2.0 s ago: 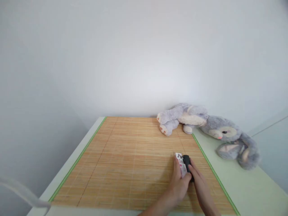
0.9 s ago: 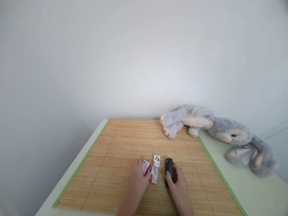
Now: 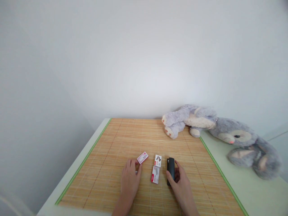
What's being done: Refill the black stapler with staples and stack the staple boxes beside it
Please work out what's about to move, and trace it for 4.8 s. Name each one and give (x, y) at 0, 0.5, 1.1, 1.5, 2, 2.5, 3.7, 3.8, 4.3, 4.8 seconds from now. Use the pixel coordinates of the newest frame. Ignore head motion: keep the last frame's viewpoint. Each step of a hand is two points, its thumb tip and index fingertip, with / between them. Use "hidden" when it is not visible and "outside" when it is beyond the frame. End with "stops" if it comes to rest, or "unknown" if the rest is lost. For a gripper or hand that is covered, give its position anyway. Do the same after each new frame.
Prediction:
black stapler: (171, 170) (172, 173) (158, 173) (162, 172) (167, 172) (167, 172) (170, 170) (170, 170) (167, 172) (167, 172)
white and red staple box with grey picture: (155, 175) (156, 174) (163, 196) (163, 196) (162, 197) (161, 193) (153, 190) stops
small white box with black picture: (158, 161) (158, 154) (158, 152) stops
flat pink-edged staple box: (136, 170) (132, 177) stops
left hand: (139, 165)/(139, 165) (159, 174)/(158, 164) (161, 200)/(159, 180) (157, 199)/(155, 175) (155, 206)/(155, 184) (155, 201)/(157, 187) (151, 201)/(152, 176) (151, 200)/(152, 177) (152, 199)/(152, 189) (151, 199)/(152, 189)
right hand: (169, 171)/(174, 161) (173, 174)/(175, 164) (159, 178)/(154, 173) (178, 172)/(177, 166) (189, 181)/(188, 179) (169, 194)/(169, 189) (149, 171)/(150, 173) (149, 172)/(149, 173) (155, 188)/(155, 191) (157, 193)/(155, 193)

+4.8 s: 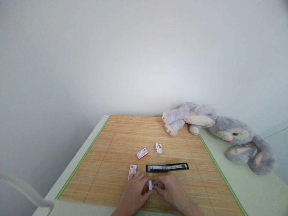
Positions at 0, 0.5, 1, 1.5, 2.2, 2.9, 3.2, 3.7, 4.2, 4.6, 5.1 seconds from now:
black stapler: (166, 168) (166, 168) (167, 167) (161, 168) (158, 166) (172, 166) (177, 161) (168, 155) (153, 160) (156, 166) (141, 167)
white and red staple box with grey picture: (154, 185) (160, 186) (159, 186) (159, 186) (160, 188) (136, 173) (138, 169) (140, 168) (140, 171) (136, 169) (132, 170)
small white box with black picture: (158, 148) (158, 148) (158, 148) (158, 148) (158, 148) (158, 148) (158, 148) (156, 148) (143, 160) (138, 158) (133, 159)
flat pink-edged staple box: (142, 153) (142, 153) (142, 153) (142, 153) (142, 153) (142, 153) (142, 153) (143, 153) (137, 156) (131, 156) (128, 156)
flat pink-edged staple box: (132, 172) (132, 172) (132, 172) (132, 172) (132, 172) (133, 165) hidden hidden hidden (128, 167) (124, 166)
left hand: (151, 193)/(152, 184) (154, 193)/(157, 185) (161, 190)/(158, 173) (165, 198)/(158, 172) (161, 195)/(158, 185) (137, 173)/(133, 158) (139, 169)/(138, 153) (142, 168)/(143, 155) (141, 172)/(140, 159) (136, 169)/(136, 157) (129, 170)/(131, 158)
right hand: (157, 187)/(155, 188) (166, 193)/(162, 185) (181, 174)/(178, 161) (175, 170)/(174, 163) (158, 170)/(155, 165) (171, 167)/(170, 162) (174, 157)/(173, 150) (160, 151)/(159, 143) (147, 161)/(144, 156) (152, 158)/(153, 154) (145, 182)/(143, 163)

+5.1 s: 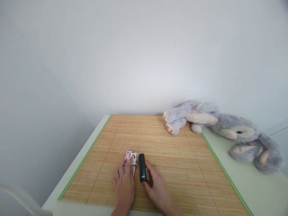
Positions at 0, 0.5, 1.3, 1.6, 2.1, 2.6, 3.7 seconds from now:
black stapler: (142, 167) (134, 170) (132, 171) (138, 175) (126, 171) (121, 171) (121, 171)
white and red staple box with grey picture: (133, 170) (129, 172) (126, 173) (127, 174) (121, 173) (116, 173) (115, 173)
small white box with black picture: (135, 159) (131, 160) (128, 160) (129, 161) (123, 159) (119, 159) (119, 158)
flat pink-edged staple box: (129, 156) (125, 157) (122, 158) (121, 158) (116, 158) (113, 157) (113, 157)
flat pink-edged staple box: (125, 167) (121, 170) (117, 169) (119, 170) (113, 169) (108, 168) (108, 167)
left hand: (130, 171)/(132, 158) (125, 174)/(129, 160) (121, 174)/(125, 160) (122, 175)/(128, 161) (116, 173)/(121, 159) (110, 172)/(117, 159) (110, 173)/(116, 159)
right hand: (147, 183)/(145, 163) (139, 186)/(138, 163) (137, 187)/(136, 161) (143, 191)/(141, 163) (132, 189)/(130, 163) (127, 188)/(127, 165) (125, 186)/(125, 167)

